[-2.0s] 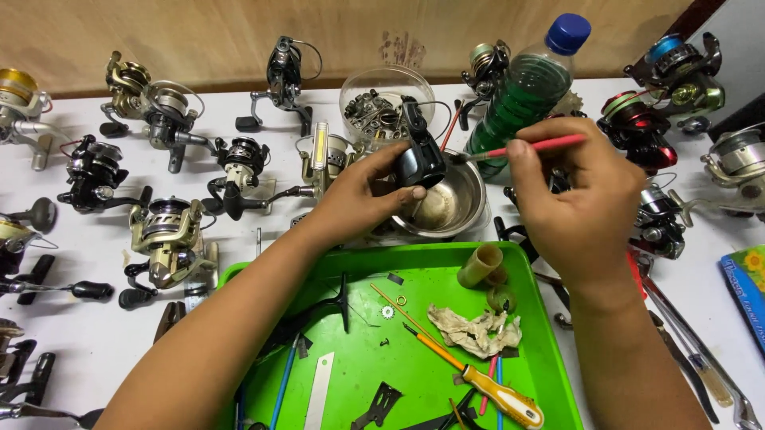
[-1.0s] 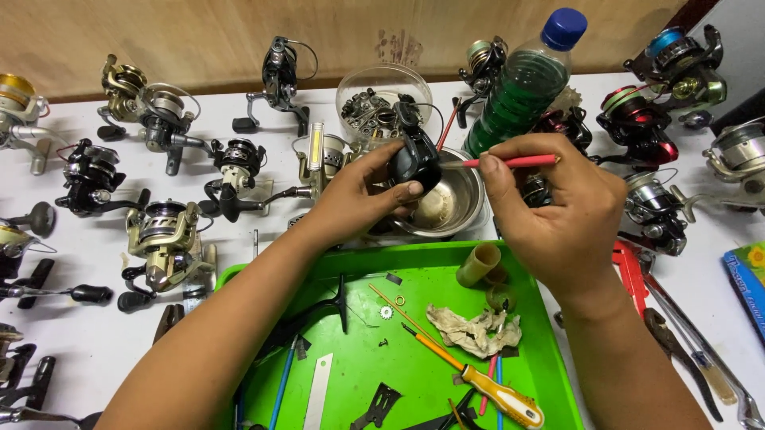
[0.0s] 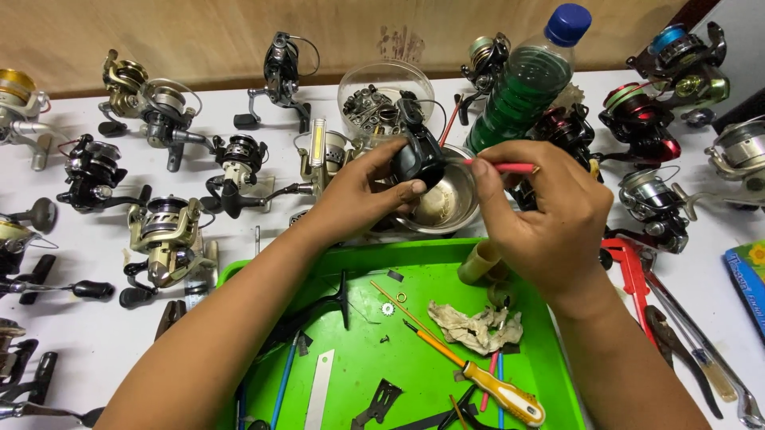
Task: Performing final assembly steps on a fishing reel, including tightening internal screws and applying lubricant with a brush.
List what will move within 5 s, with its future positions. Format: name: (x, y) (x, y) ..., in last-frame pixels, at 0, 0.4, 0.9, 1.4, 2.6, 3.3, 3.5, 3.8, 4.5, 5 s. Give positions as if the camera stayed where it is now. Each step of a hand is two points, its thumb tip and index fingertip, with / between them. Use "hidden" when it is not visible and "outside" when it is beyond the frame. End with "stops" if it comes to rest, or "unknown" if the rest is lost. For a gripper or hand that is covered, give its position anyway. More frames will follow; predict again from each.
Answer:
black fishing reel rotor: (420, 153) (420, 157) (425, 164) (428, 170) (430, 177) (426, 168) stops
red-handled brush: (490, 166) (489, 157) (489, 152) (522, 144) (508, 154) (473, 174) (524, 136) (506, 145) stops
left hand: (419, 187)/(413, 142) (420, 193)/(414, 146) (423, 202)/(420, 150) (422, 207)/(421, 153) (423, 215)/(425, 160) (417, 202)/(420, 149) (422, 207)/(422, 153) stops
right hand: (484, 158)/(488, 163) (482, 152)/(487, 151) (483, 150)/(487, 146) (523, 136)/(527, 135) (505, 150)/(501, 149) (475, 180)/(471, 168) (516, 134)/(520, 127) (498, 143)/(502, 135) (509, 138)/(514, 141) (509, 140)/(513, 139)

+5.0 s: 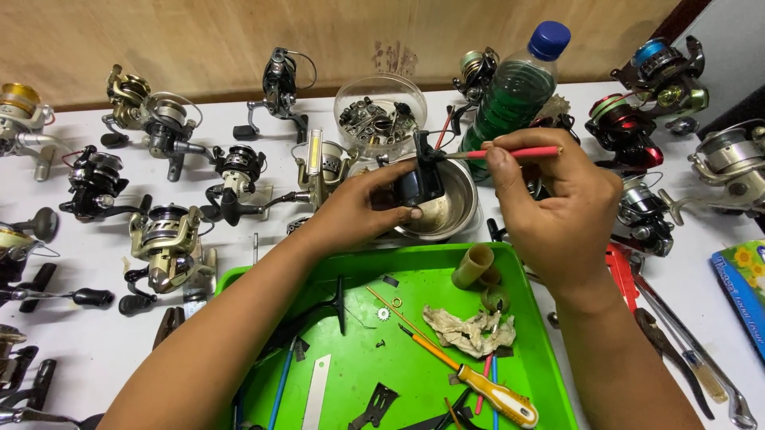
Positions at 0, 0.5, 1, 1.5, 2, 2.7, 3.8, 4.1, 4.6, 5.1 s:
black fishing reel rotor: (421, 179) (419, 180) (418, 176) (419, 172) (409, 160) (407, 153) (406, 153) (414, 161) stops
red-handled brush: (497, 153) (475, 172) (481, 168) (490, 172) (472, 176) (444, 215) stops
thin wooden stick: (399, 315) (399, 315) (399, 315) (399, 315) (399, 315) (399, 315) (506, 195) (546, 101) (504, 118) (495, 140)
left hand: (416, 215)/(415, 164) (415, 215)/(413, 162) (415, 210)/(412, 160) (415, 205)/(411, 157) (411, 193)/(402, 149) (410, 185)/(397, 138) (407, 186)/(394, 135) (409, 192)/(403, 145) (412, 190)/(407, 149) (411, 189)/(409, 150)
right hand: (494, 148)/(498, 146) (468, 172)/(470, 167) (477, 164)/(476, 165) (488, 165)/(491, 171) (465, 178)/(464, 173) (422, 309)/(411, 296) (495, 219)/(493, 206) (510, 123)/(533, 101) (471, 138)/(489, 122) (464, 156)/(482, 138)

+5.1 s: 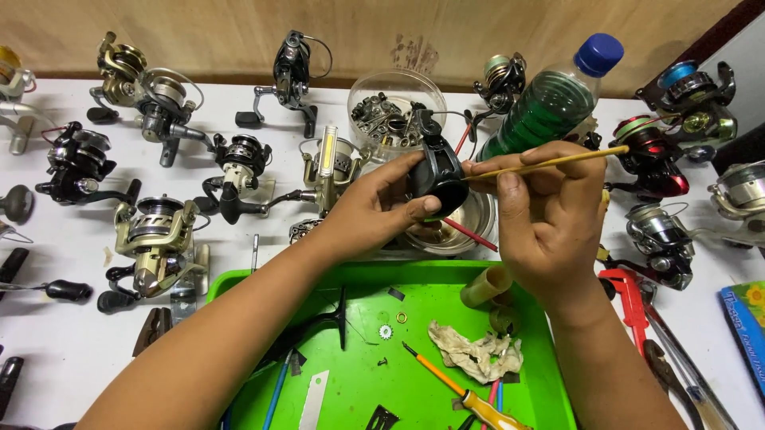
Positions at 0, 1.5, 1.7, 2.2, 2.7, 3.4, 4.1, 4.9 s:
black fishing reel rotor: (439, 173) (437, 173) (436, 174) (437, 176) (442, 185) (448, 192) stops
thin wooden stick: (545, 164) (530, 172) (530, 170) (529, 177) (531, 177) (530, 192) (553, 180) (566, 171)
left hand: (433, 202)/(430, 157) (434, 201)/(432, 157) (434, 202)/(428, 156) (433, 205)/(429, 159) (436, 220)/(434, 164) (437, 233)/(441, 173) (441, 238)/(444, 178) (441, 237)/(446, 176)
right hand: (506, 177)/(531, 160) (497, 182)/(520, 169) (495, 181)/(517, 169) (494, 183)/(513, 175) (493, 183)/(514, 177) (492, 191)/(517, 188) (511, 182)/(529, 177) (525, 177)/(541, 172)

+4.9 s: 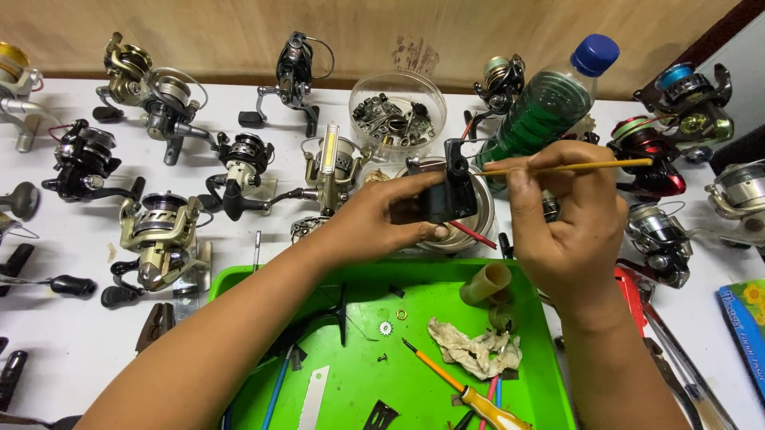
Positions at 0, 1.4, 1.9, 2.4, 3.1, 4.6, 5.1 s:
black fishing reel rotor: (452, 193) (443, 189) (439, 179) (437, 174) (435, 166) (435, 166) (442, 182)
thin wooden stick: (562, 167) (506, 201) (522, 195) (507, 211) (522, 204) (532, 192) (614, 161)
left hand: (440, 234)/(445, 175) (431, 221)/(451, 173) (431, 210)/(453, 163) (432, 205)/(448, 156) (429, 199)/(437, 155) (427, 198)/(444, 150) (428, 215)/(442, 172)
right hand: (522, 172)/(537, 168) (486, 207)/(488, 199) (496, 198)/(499, 196) (484, 204)/(482, 198) (490, 198)/(495, 197) (495, 198)/(503, 188) (558, 169)/(579, 154)

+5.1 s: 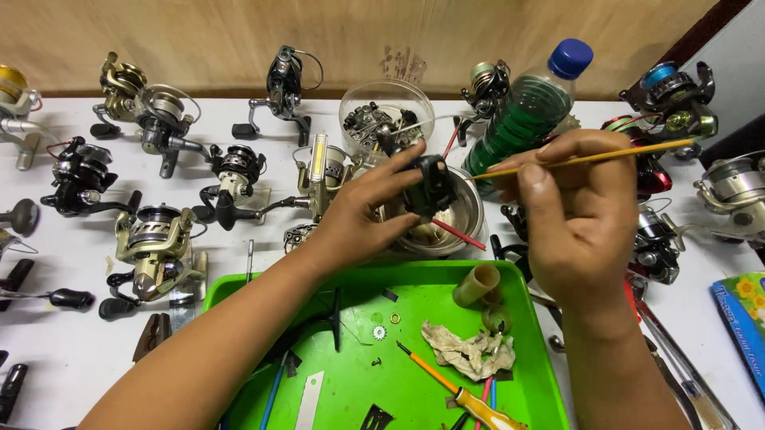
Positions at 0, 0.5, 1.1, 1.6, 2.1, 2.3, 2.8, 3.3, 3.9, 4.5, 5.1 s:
black fishing reel rotor: (428, 185) (433, 199) (411, 205) (405, 200) (404, 202) (409, 208) (406, 209) (406, 209) (415, 215) (418, 220) (408, 207)
thin wooden stick: (583, 159) (581, 161) (542, 163) (523, 160) (531, 163) (544, 170) (514, 186) (514, 188) (498, 191) (514, 164) (519, 159)
left hand: (416, 218)/(427, 176) (418, 237)/(429, 184) (430, 237)/(425, 176) (422, 212)/(423, 181) (431, 205)/(428, 178) (436, 215)/(436, 185) (437, 215)/(438, 186) (436, 216)/(441, 182) (440, 220)/(439, 190) (440, 221)/(441, 196) (436, 217)/(432, 182)
right hand: (532, 168)/(550, 154) (544, 160)/(529, 155) (502, 173)/(491, 164) (484, 176)/(475, 170) (488, 178)/(483, 169) (493, 178)/(492, 168) (474, 191)/(471, 181) (472, 189)/(472, 183) (466, 195)/(463, 190) (482, 179)/(477, 174) (477, 173)/(497, 165)

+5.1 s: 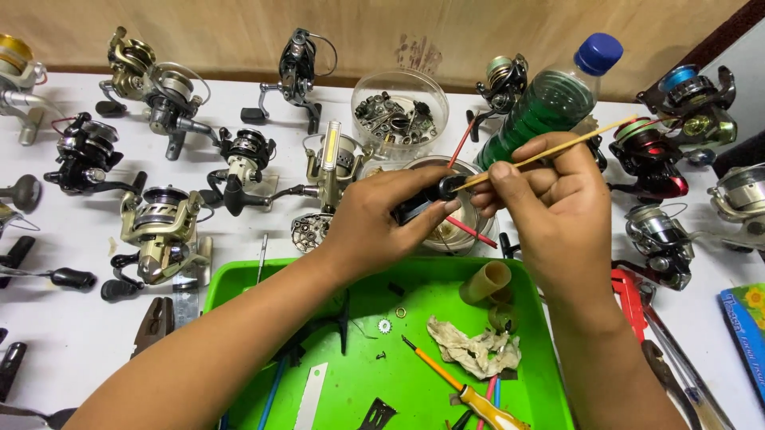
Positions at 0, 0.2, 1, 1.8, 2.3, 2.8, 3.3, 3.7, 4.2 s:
thin wooden stick: (544, 154) (547, 161) (544, 205) (554, 189) (562, 182) (549, 197) (555, 196) (555, 200) (560, 188)
right hand: (498, 167)/(519, 160) (494, 170)/(520, 166) (484, 189)/(499, 192) (496, 181)/(517, 186) (499, 180)/(524, 185) (488, 187)/(508, 191) (488, 192)/(515, 193) (494, 191)/(508, 191) (494, 185)/(514, 183)

